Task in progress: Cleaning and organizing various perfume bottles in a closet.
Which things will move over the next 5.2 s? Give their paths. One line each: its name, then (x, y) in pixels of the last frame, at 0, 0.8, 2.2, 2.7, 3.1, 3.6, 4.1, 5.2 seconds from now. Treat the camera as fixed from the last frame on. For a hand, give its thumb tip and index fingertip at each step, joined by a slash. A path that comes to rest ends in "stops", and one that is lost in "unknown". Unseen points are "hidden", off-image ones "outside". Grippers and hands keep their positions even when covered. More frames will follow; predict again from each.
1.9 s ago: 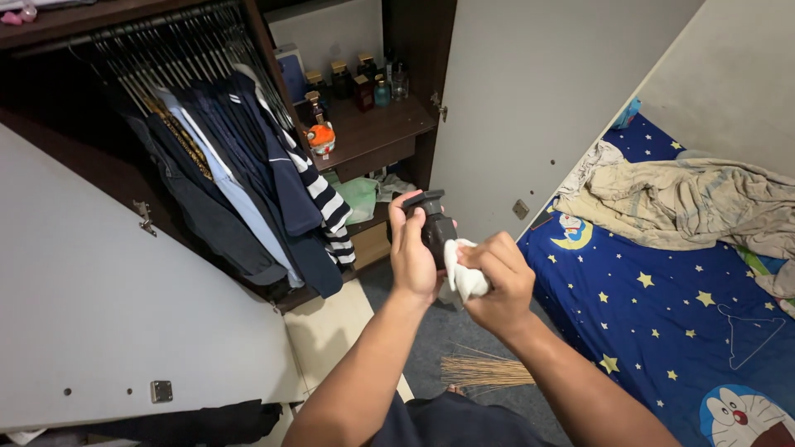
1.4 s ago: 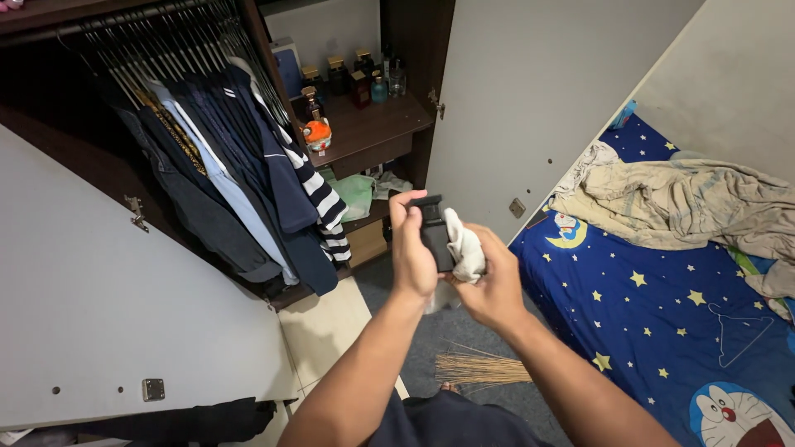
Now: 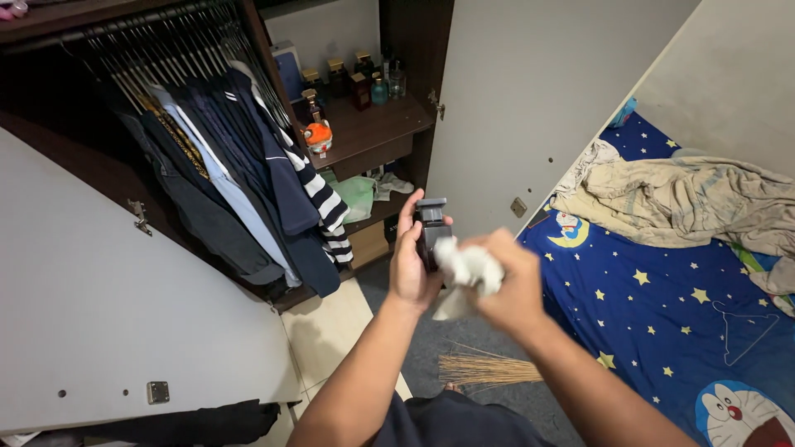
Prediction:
black rectangular perfume bottle: (434, 232) hidden (437, 230) (426, 222) (429, 202) (415, 141) (385, 96) (345, 109)
white cleaning cloth: (467, 271) (444, 241) (513, 250) (455, 258) (462, 217) (447, 171) (411, 124) (393, 105)
left hand: (416, 224)/(420, 193) (425, 219)/(436, 196) (409, 208)/(417, 189) (404, 206)/(413, 190) (421, 198)/(410, 166) (418, 144)/(395, 112) (386, 99)/(376, 73) (342, 109)/(341, 77)
right hand: (457, 283)/(454, 261) (451, 267)/(447, 218) (482, 256)/(506, 232) (450, 261)/(455, 238) (443, 233)/(453, 202) (431, 174)/(449, 164) (395, 126)/(412, 111) (389, 83)/(397, 69)

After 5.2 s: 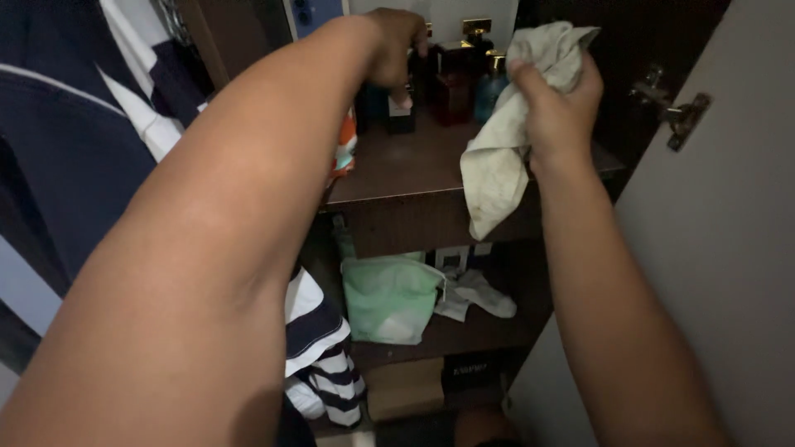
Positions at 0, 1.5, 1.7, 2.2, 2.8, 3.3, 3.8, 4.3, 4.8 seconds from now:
black rectangular perfume bottle: (400, 104) (405, 73) stops
white cleaning cloth: (515, 118) (467, 154) (458, 168) stops
orange plush keychain: (344, 143) (344, 143) (344, 143) (355, 136) (423, 207) (456, 330) (469, 318) (476, 326) (475, 318)
left hand: (402, 110)/(418, 49) (364, 75)/(375, 35) (349, 78)/(352, 35) (337, 153)/(348, 102) (417, 226)/(393, 193) (445, 331)/(439, 309) (454, 315)/(455, 302) (468, 329)/(464, 304) (473, 301)/(478, 278)
right hand: (518, 62)/(548, 36) (421, 131)/(434, 101) (399, 151)/(411, 121) (366, 140)/(371, 93) (461, 204)/(465, 175) (466, 331)/(473, 299) (479, 327)/(488, 300) (478, 335)/(503, 298) (467, 319)/(481, 285)

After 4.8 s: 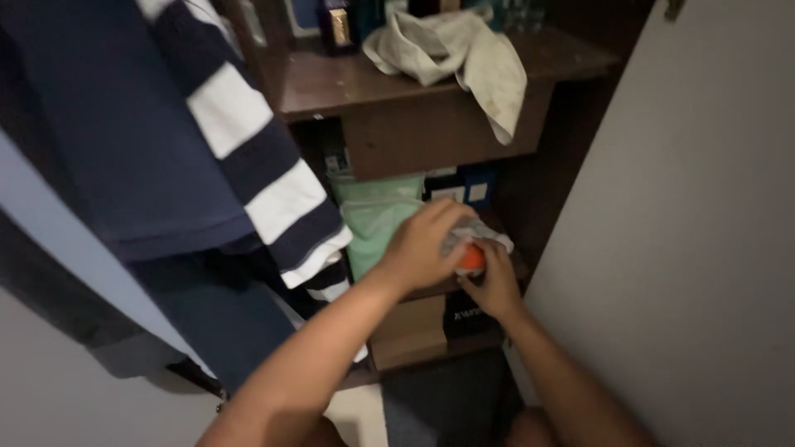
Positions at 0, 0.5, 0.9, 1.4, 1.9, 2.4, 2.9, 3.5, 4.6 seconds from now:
white cleaning cloth: (453, 56) (453, 56) (453, 56) (406, 59) (412, 297) (423, 382) outside hidden hidden
orange plush keychain: (470, 260) (471, 257) (451, 260) stops
purple perfume bottle with gold label: (338, 25) (338, 25) (338, 25) (338, 25) (338, 25) (338, 25) (338, 25) (295, 25) outside
left hand: (466, 243)/(470, 218) (469, 285)/(456, 247) (481, 270)/(484, 252) (389, 87)/(381, 25) (398, 311)/(393, 289) (407, 386)/(405, 365) (427, 186)/(427, 155) (307, 61)/(248, 19) (287, 15)/outside
right hand: (460, 275)/(473, 237) (467, 278)/(487, 228) (512, 240)/(529, 222) (425, 75)/(424, 46) (430, 301)/(420, 291) (429, 381)/(420, 366) (435, 183)/(430, 170) outside outside

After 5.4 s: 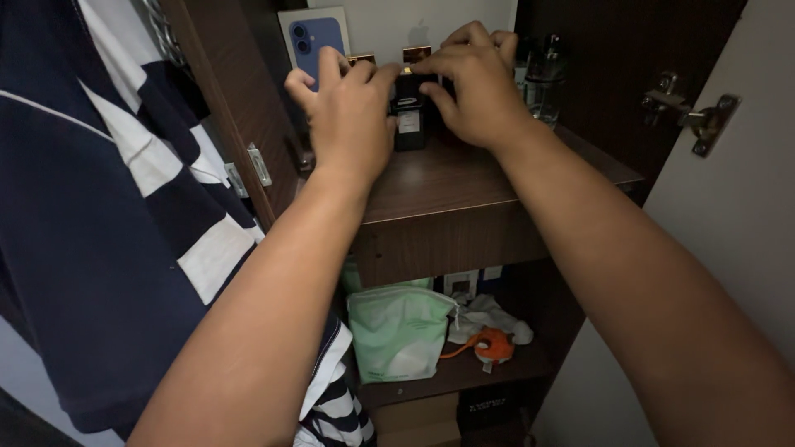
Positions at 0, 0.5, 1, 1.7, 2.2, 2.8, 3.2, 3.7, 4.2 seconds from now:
red rectangular perfume bottle: (459, 126) (459, 126) (458, 95) (457, 104) (459, 106) (441, 118) stops
round turquoise perfume bottle: (501, 123) (501, 123) (501, 123) (501, 123) (501, 123) (501, 123) (501, 123) (530, 109) (525, 104)
clear glass perfume bottle: (545, 92) (545, 92) (545, 92) (545, 92) (545, 92) (545, 92) (569, 91) (576, 84) (569, 82)
left hand: (390, 120)/(395, 71) (394, 113)/(394, 67) (395, 116)/(400, 68) (403, 140)/(397, 64) (405, 147)/(400, 63) (421, 118)/(409, 51) (469, 92)/(467, 47) (514, 80)/(533, 58) (509, 89)/(529, 63)
right hand: (426, 89)/(416, 70) (513, 42)/(487, 14) (450, 119)/(447, 59) (446, 123)/(446, 66) (446, 123)/(446, 69) (567, 22)/(554, 1) (583, 55)/(590, 17) (573, 86)/(576, 36) (563, 90)/(571, 33)

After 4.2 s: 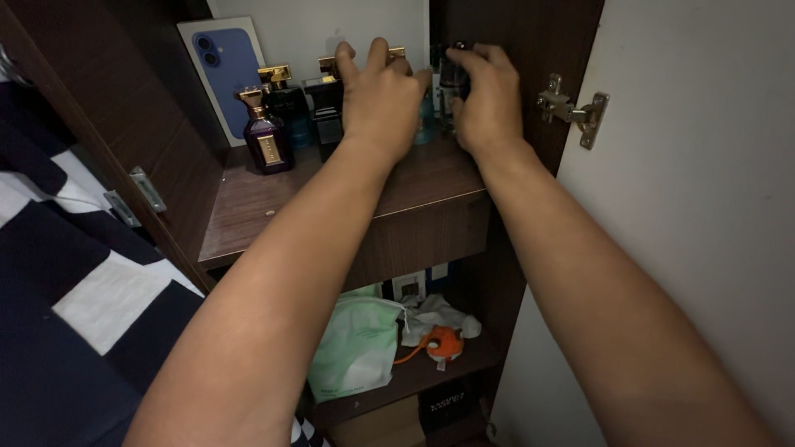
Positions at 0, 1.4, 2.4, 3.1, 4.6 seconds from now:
round turquoise perfume bottle: (424, 120) (392, 148) stops
clear glass perfume bottle: (453, 99) (437, 141) stops
dark teal bottle with square gold cap: (286, 108) (286, 108) (286, 108) (286, 108) (270, 142)
black bottle with square gold cap: (276, 106) (276, 106) (276, 106) (276, 106) (301, 116)
left hand: (404, 107)/(420, 80) (337, 79)/(340, 64) (323, 101)/(346, 89) (280, 71)/(291, 52) (231, 102)/(230, 81)
right hand: (457, 104)/(453, 50) (418, 69)/(399, 55) (403, 82)/(400, 67) (373, 57)/(363, 36) (303, 97)/(290, 84)

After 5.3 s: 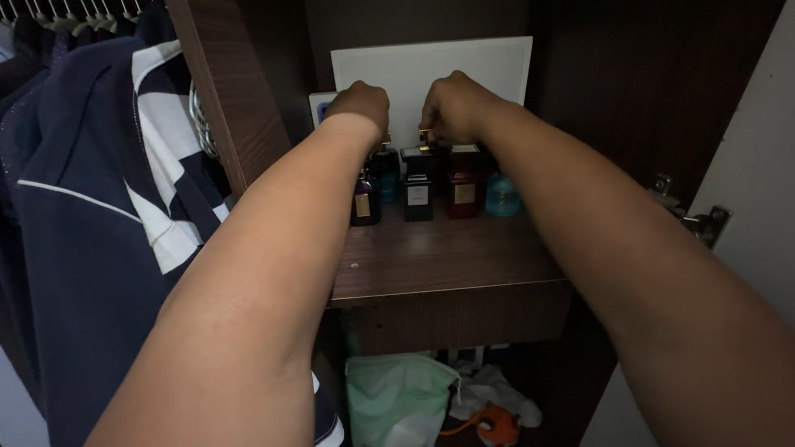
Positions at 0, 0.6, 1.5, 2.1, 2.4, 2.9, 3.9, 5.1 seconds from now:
dark teal bottle with square gold cap: (385, 171) (390, 181) (390, 181) (400, 208) (406, 224) (411, 172) (423, 93) hidden
black bottle with square gold cap: (429, 154) (440, 166) (440, 166) (448, 185) (453, 195) (455, 152) (483, 93) hidden
left hand: (366, 128)/(369, 117) (365, 131)/(367, 109) (427, 106)/(415, 73) (406, 154)/(392, 141) (401, 164)/(400, 170) (407, 129)/(405, 127) (488, 162)/(483, 137) outside
right hand: (433, 140)/(424, 130) (447, 112)/(445, 99) (551, 97)/(538, 64) (469, 127)/(466, 120) (460, 155)/(451, 148) (452, 130)/(449, 119) (519, 142)/(514, 126) outside

